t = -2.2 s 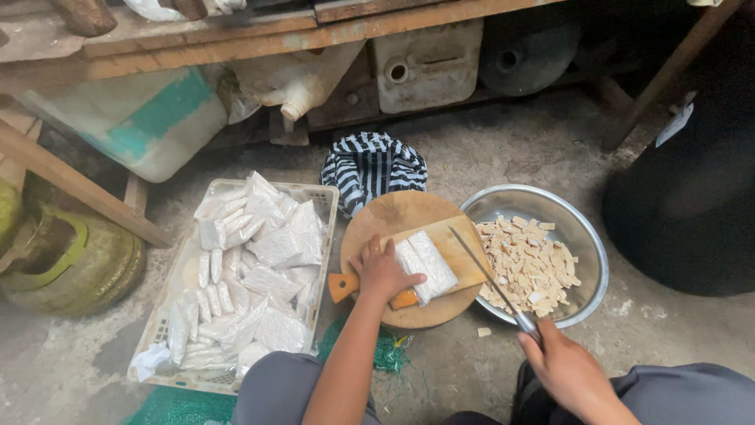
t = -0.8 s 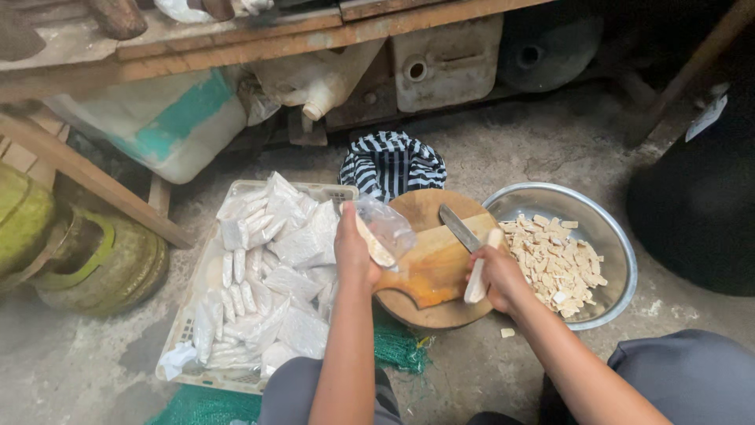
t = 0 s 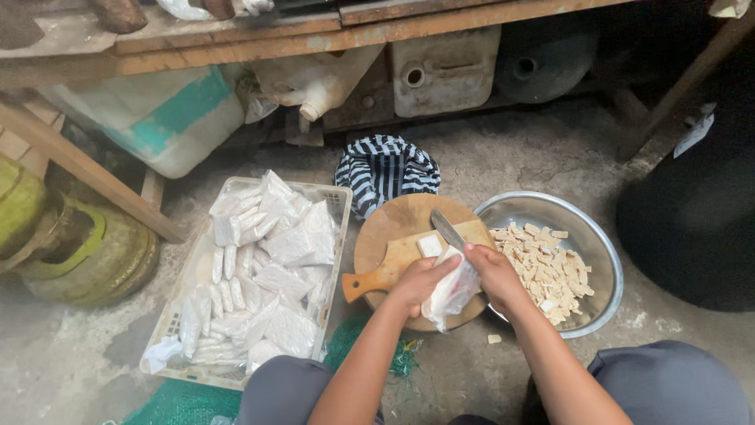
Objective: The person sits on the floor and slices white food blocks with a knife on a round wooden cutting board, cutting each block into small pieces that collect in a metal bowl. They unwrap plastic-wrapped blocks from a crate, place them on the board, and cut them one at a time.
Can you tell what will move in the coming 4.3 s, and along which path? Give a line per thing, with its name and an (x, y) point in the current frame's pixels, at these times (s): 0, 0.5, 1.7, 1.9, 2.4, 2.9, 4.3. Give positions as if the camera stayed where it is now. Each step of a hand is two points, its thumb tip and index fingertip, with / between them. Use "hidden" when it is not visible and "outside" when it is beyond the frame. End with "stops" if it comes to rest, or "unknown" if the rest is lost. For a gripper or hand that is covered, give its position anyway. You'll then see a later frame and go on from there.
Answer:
kitchen knife with wooden handle: (452, 235) (452, 235) (464, 266) (458, 264) (410, 301) (444, 286) (434, 293)
white tempeh block: (439, 281) (419, 269) (441, 271) stops
white tempeh block: hidden hidden hidden hidden (206, 334) (179, 275) (419, 272)
clear plastic wrapper: (452, 287) (502, 271) outside outside hidden hidden hidden
clear plastic wrapper: hidden hidden hidden hidden (206, 334) (179, 275) (419, 272)
left hand: (452, 261)/(462, 268) (408, 258)/(388, 246) (158, 412)/(169, 424) outside (233, 328)/(209, 313) (183, 285)/(192, 271) (425, 311)/(400, 257)
right hand: (464, 246)/(454, 258) (543, 247)/(527, 248) (473, 306)/(485, 270) (477, 296)/(483, 266) (432, 329)/(432, 317) (449, 314)/(450, 306) (449, 329)/(461, 325)

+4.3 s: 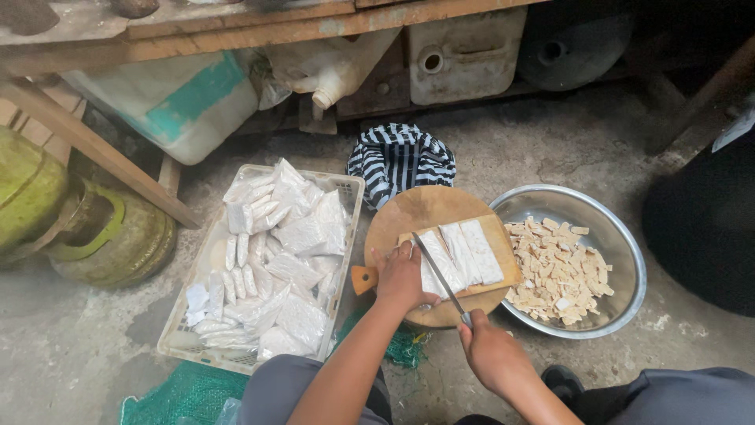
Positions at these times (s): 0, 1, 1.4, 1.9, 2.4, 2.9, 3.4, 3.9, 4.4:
kitchen knife with wooden handle: (447, 289) (487, 284) (426, 253) (438, 270) stops
white tempeh block: (433, 264) (428, 268) (389, 264) (421, 297) (384, 245) (401, 264) (450, 285) (448, 260) (466, 254)
clear plastic wrapper: (433, 264) (428, 268) (386, 266) (417, 302) (401, 244) (401, 257) (456, 288) (546, 288) (557, 293)
left hand: (437, 305)/(413, 248) (418, 273)/(398, 236) (388, 261)/(394, 235) (418, 266)/(427, 248) (370, 216)/(385, 213) (384, 222)/(405, 220) (452, 238)/(457, 248) (441, 234)/(445, 238) (462, 242)/(441, 238)
right hand: (461, 324)/(474, 320) (507, 363)/(513, 312) (436, 287)/(441, 259) (422, 305)/(429, 280) (526, 234)/(503, 237) (471, 240)/(485, 209) (483, 262)/(474, 268) (593, 257)/(586, 259) (606, 263)/(599, 269)

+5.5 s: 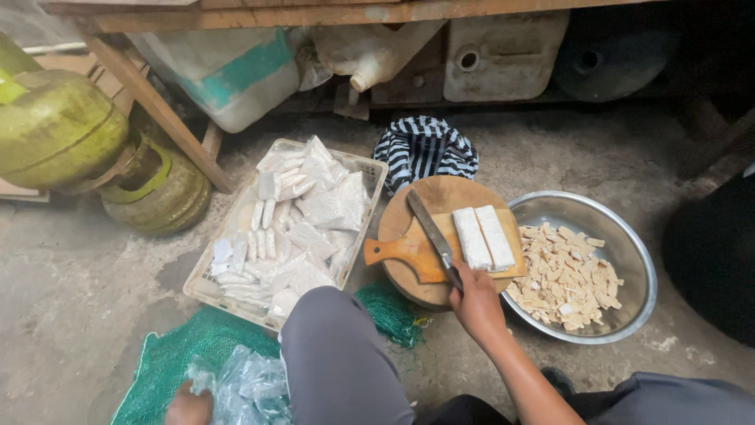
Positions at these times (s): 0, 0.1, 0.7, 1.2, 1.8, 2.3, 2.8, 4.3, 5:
kitchen knife with wooden handle: (439, 243) (443, 245) (549, 239) (506, 253) (494, 264) (490, 264) (491, 267) (492, 260) (486, 255)
white tempeh block: (483, 238) (483, 238) (484, 252) (472, 254) (469, 250) (456, 252) (465, 249) (466, 260) (465, 260)
clear plastic wrapper: (205, 378) (216, 367) hidden hidden hidden hidden hidden hidden hidden
left hand: (212, 373)/(186, 361) (240, 359)/(199, 356) (471, 234)/(516, 222) (452, 277)/(460, 233) (480, 279)/(471, 227) (422, 238)/(402, 218) (471, 266)/(467, 243) (474, 274)/(478, 251) (474, 272)/(477, 247)
right hand: (453, 288)/(455, 257) (458, 285)/(463, 256) (537, 266)/(534, 270) (506, 281)/(517, 283) (490, 301)/(509, 302) (489, 304)/(508, 305) (490, 307)/(509, 299) (497, 298)/(513, 301) (492, 294)/(506, 297)

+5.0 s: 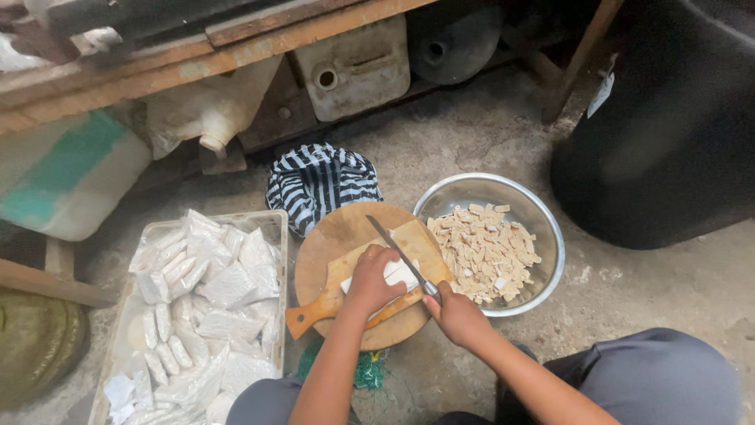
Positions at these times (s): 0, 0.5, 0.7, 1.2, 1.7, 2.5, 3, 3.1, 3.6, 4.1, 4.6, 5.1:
kitchen knife with wooden handle: (407, 263) (421, 277) (410, 269) (414, 269) (405, 267) (413, 271) (401, 268) (402, 264) (409, 266) (406, 271) (411, 267) (400, 267)
right hand: (426, 298)/(440, 293) (442, 315)/(460, 311) (425, 305)/(442, 303) (433, 306)/(450, 302) (422, 305)/(438, 299) (433, 307)/(450, 302) (420, 307)/(438, 301) (419, 300)/(435, 296) (428, 302)/(446, 300) (423, 308)/(440, 303) (430, 303)/(447, 299) (416, 300)/(433, 294)

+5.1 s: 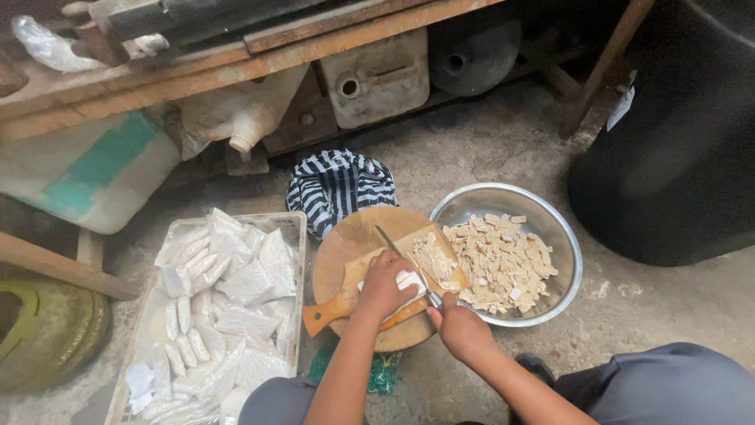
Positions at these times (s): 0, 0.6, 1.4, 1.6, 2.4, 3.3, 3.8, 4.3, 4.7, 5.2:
kitchen knife with wooden handle: (415, 274) (428, 284) (427, 280) (429, 287) (428, 284) (429, 288) (413, 274) (425, 284) stops
right hand: (430, 307)/(447, 303) (447, 322)/(465, 316) (448, 319)/(465, 315) (447, 324)/(465, 319) (448, 322)/(468, 321) (446, 325)/(465, 318) (427, 308)/(442, 305) (443, 322)/(463, 318) (435, 322)/(454, 319) (443, 320)/(458, 316)

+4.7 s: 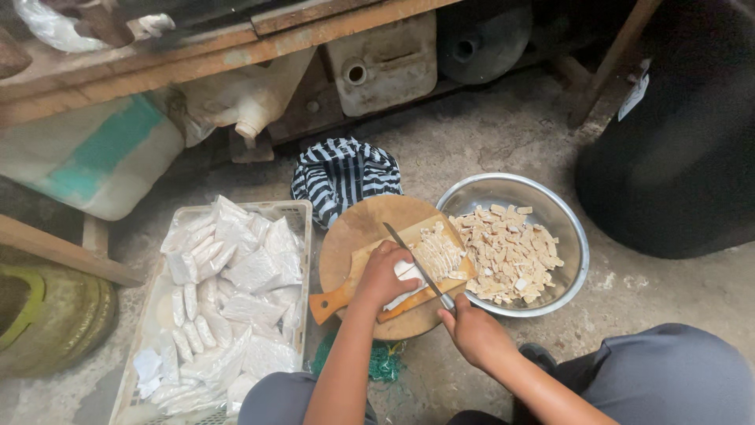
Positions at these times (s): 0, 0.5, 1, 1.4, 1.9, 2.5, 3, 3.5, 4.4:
kitchen knife with wooden handle: (425, 274) (428, 270) (418, 271) (422, 266) (416, 271) (427, 279) (415, 264) (427, 277) (415, 260)
right hand: (440, 311)/(459, 309) (449, 309)/(464, 306) (434, 307)/(450, 306) (436, 297)/(452, 296) (430, 309)/(448, 306) (445, 318)/(465, 315) (428, 296)/(444, 298) (445, 314)/(462, 311) (428, 285)/(439, 299)

